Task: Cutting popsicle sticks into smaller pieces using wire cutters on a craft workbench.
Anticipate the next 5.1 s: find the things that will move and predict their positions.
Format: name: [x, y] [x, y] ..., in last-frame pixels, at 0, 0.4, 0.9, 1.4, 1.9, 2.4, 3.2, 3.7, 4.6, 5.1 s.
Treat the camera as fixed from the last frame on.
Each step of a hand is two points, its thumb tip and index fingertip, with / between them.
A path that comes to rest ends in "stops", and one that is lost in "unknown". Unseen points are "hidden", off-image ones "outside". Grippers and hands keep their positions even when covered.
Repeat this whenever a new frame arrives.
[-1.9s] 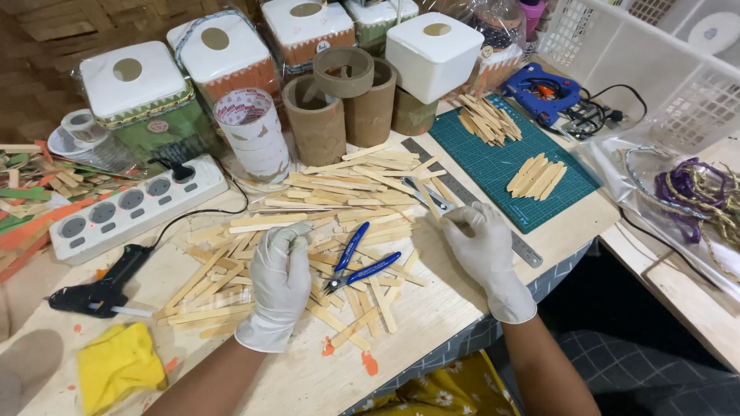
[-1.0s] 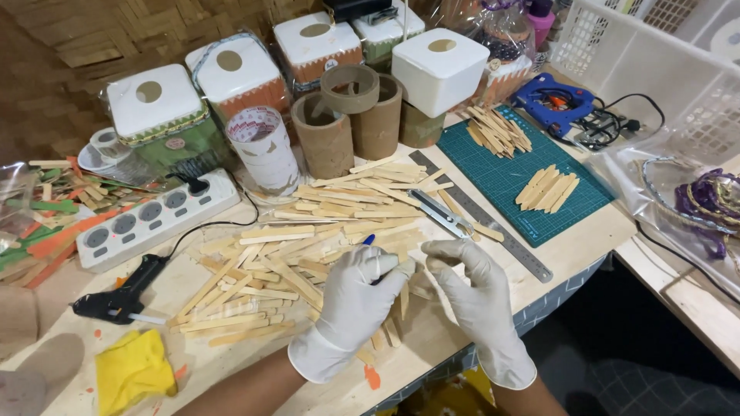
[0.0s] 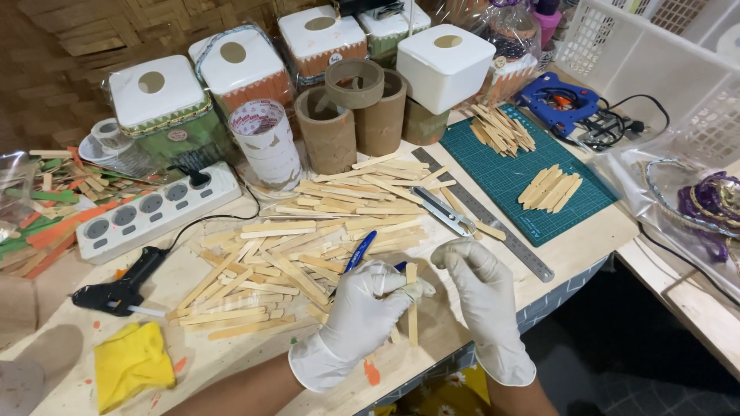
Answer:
blue-handled wire cutters: [361, 255] [361, 255] [361, 255] [361, 255] [361, 255] [361, 255] [303, 275] [312, 174] [309, 186] [297, 191]
wooden popsicle stick: [412, 302] [413, 303] [412, 304] [414, 312] [409, 300] [401, 274] [315, 210] [320, 200] [327, 207] [328, 209]
left hand: [422, 289]/[429, 287] [415, 290]/[403, 310] [422, 290]/[424, 282] [421, 298]/[409, 316] [419, 283]/[423, 275] [398, 261]/[412, 253] [315, 195]/[326, 197] [326, 201]/[334, 201] [329, 209]/[327, 208] [330, 208]/[327, 207]
right hand: [444, 254]/[436, 257] [417, 269]/[416, 271] [464, 250]/[456, 255] [423, 278]/[426, 276] [432, 301]/[425, 295] [417, 305]/[405, 285] [361, 293]/[348, 245] [342, 175]/[346, 161] [353, 209]/[352, 205] [352, 206]/[350, 204]

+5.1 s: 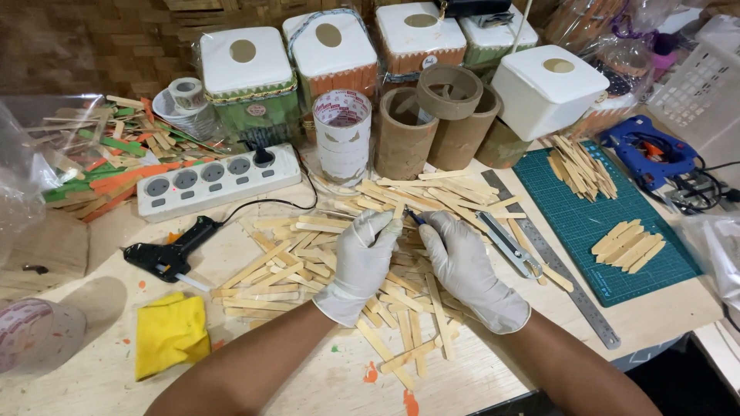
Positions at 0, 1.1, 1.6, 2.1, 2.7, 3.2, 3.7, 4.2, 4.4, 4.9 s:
blue-handled wire cutters: [419, 220] [424, 223] [427, 221] [426, 225] [431, 221] [435, 226] [439, 227] [443, 228] [443, 228] [440, 219]
left hand: [398, 220]/[396, 218] [398, 224]/[397, 219] [399, 229]/[397, 222] [400, 230]/[399, 222] [398, 227]/[396, 217] [402, 228]/[398, 217] [407, 226]/[405, 224] [409, 229]/[410, 237] [408, 230]/[408, 235] [408, 228]/[410, 229]
right hand: [423, 224]/[418, 219] [420, 230]/[418, 228] [421, 229]/[417, 228] [417, 230]/[419, 238] [418, 227]/[419, 225] [419, 230]/[421, 232] [419, 228]/[423, 231] [422, 225]/[427, 232] [423, 224]/[429, 232] [425, 219]/[423, 224]

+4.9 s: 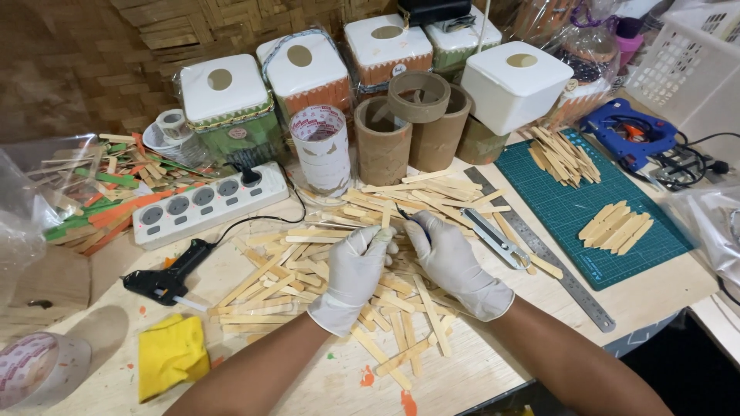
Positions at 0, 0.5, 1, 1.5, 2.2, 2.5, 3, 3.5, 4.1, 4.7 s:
blue-handled wire cutters: [412, 221] [408, 221] [408, 218] [408, 218] [407, 217] [406, 217] [406, 218] [397, 219] [428, 251] [462, 259]
wooden popsicle stick: [385, 222] [386, 222] [387, 222] [389, 222] [388, 222] [389, 222] [390, 222] [382, 228] [362, 231] [403, 249]
left hand: [390, 233]/[393, 233] [389, 232]/[390, 232] [389, 233]/[392, 233] [393, 236]/[393, 233] [393, 236]/[393, 231] [393, 237]/[394, 232] [398, 237]/[397, 234] [387, 240]/[389, 236] [359, 228]/[388, 248] [396, 254]/[416, 256]
right hand: [406, 223]/[407, 227] [407, 223]/[405, 225] [409, 222]/[407, 225] [409, 224]/[408, 223] [409, 224]/[407, 223] [407, 223]/[405, 223] [410, 225]/[409, 227] [401, 223]/[402, 235] [425, 268]/[436, 240] [452, 265]/[468, 251]

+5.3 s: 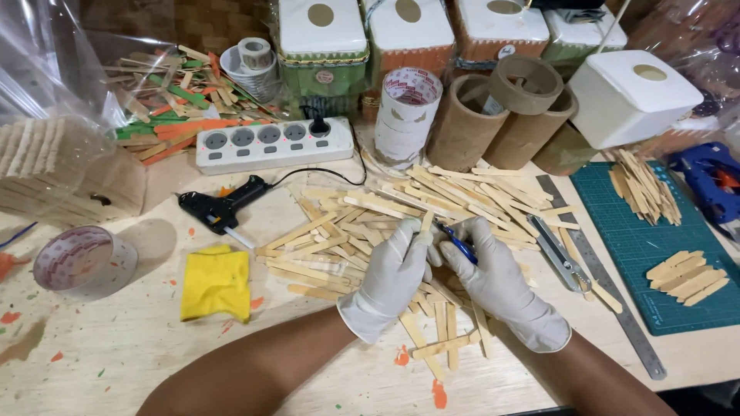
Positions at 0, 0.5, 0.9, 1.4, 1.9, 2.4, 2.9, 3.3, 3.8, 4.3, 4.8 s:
right hand: [441, 249]/[457, 242] [442, 251]/[456, 240] [441, 246]/[455, 226] [441, 244]/[443, 232] [444, 249]/[445, 237] [443, 251]/[445, 239] [442, 250]/[445, 244] [442, 248]/[444, 237] [441, 247]/[441, 236] [446, 251]/[450, 247] [444, 244]/[442, 236]

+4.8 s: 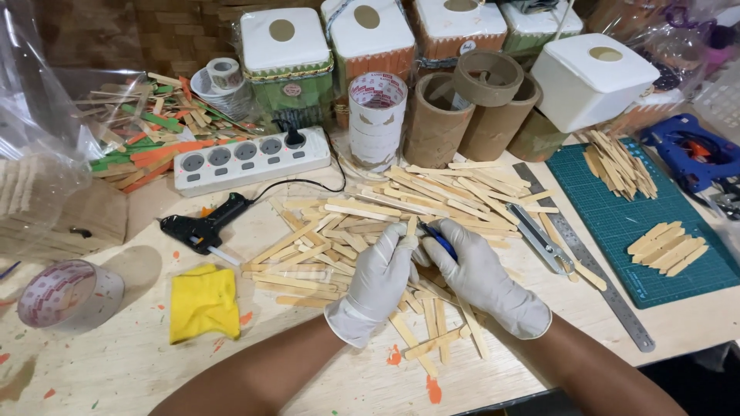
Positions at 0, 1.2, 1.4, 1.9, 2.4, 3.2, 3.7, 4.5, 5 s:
blue-handled wire cutters: [438, 238] [439, 241] [438, 240] [443, 243] [455, 228] [438, 239] [440, 241] [450, 234] [451, 232]
right hand: [426, 241]/[424, 234] [425, 241]/[426, 231] [427, 243]/[428, 234] [432, 243]/[435, 245] [442, 228]/[439, 224] [426, 240]/[426, 231] [426, 238]/[424, 232] [436, 231]/[435, 226] [435, 232]/[432, 225]

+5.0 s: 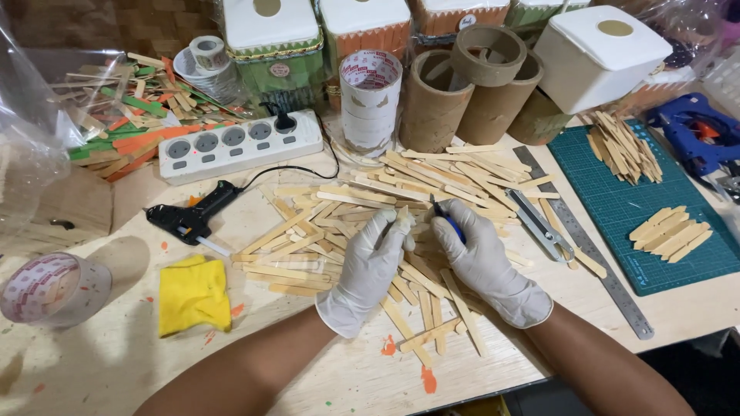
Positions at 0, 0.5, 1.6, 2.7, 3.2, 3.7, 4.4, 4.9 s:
blue-handled wire cutters: [449, 221] [434, 232] [452, 218] [449, 213] [476, 196] [444, 214] [428, 231] [428, 230]
wooden popsicle stick: [402, 218] [400, 218] [421, 236] [398, 219] [395, 225] stops
left hand: [405, 221]/[416, 229] [402, 224]/[410, 237] [426, 241]/[424, 242] [375, 212]/[390, 214] [400, 227]/[410, 227] [400, 239]/[414, 239] [402, 231]/[417, 243] [404, 233]/[416, 249]
right hand: [432, 221]/[430, 213] [421, 234]/[419, 227] [421, 230]/[426, 220] [419, 225]/[421, 227] [479, 193]/[450, 195] [453, 210]/[433, 202] [428, 236]/[417, 227] [428, 232]/[415, 226]

